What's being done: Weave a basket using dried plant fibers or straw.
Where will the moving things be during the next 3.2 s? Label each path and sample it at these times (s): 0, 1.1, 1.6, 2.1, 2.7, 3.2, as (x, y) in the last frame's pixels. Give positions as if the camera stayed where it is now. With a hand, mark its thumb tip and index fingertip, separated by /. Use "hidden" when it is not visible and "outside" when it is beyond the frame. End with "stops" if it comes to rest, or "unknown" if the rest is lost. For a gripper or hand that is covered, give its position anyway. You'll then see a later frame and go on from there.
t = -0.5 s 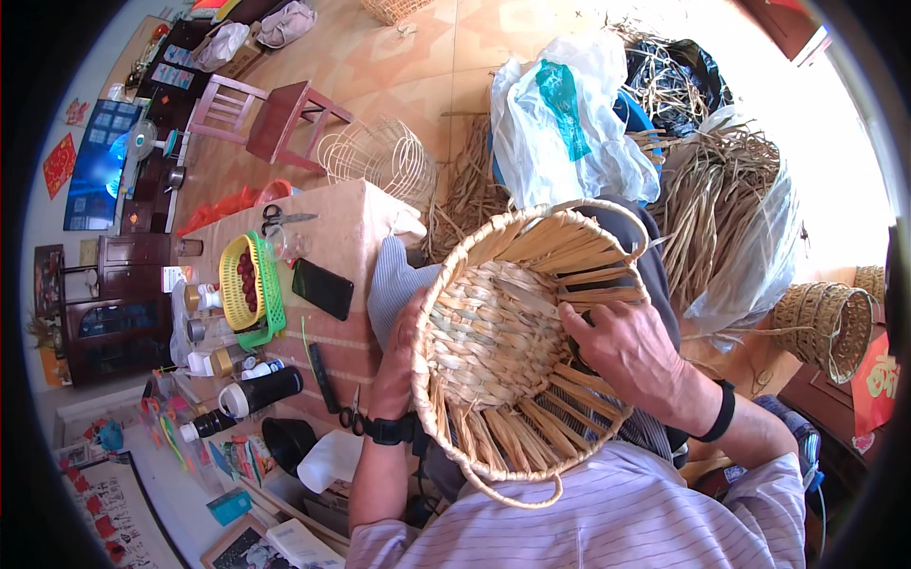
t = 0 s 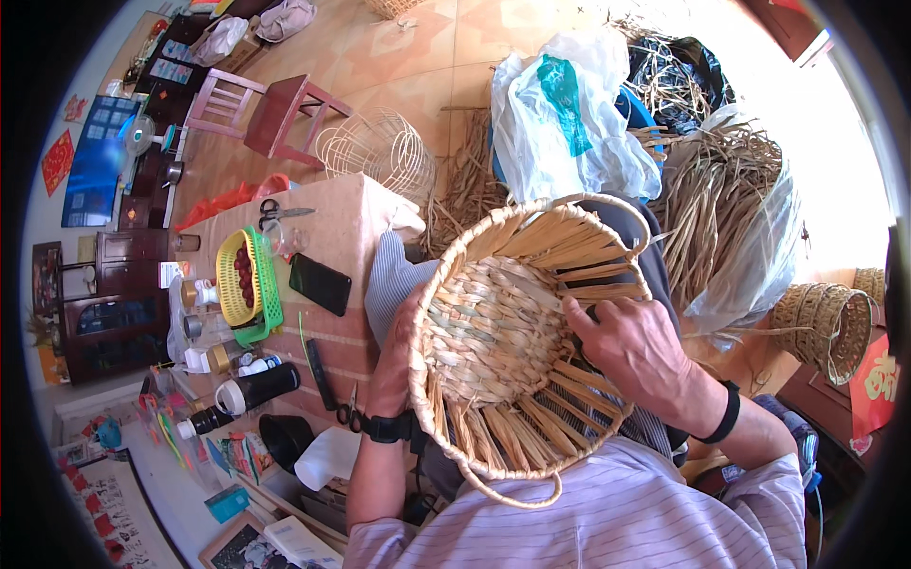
woven straw basket with loop handles: (524, 341) (522, 334) (499, 330) (499, 330) (521, 302) (529, 297)
large black-handled scissors: (561, 307) (558, 338) (559, 302) (379, 352) (342, 326) (340, 319)
left hand: (420, 319)/(437, 283) (411, 319)/(423, 281) (402, 398)/(399, 345) (400, 377)/(426, 353) (352, 328)/(361, 334) (347, 331)/(338, 329)
right hand: (595, 340)/(573, 299) (592, 370)/(571, 334) (581, 389)/(580, 313) (508, 455)/(473, 433) (582, 407)/(583, 399) (588, 375)/(587, 356)

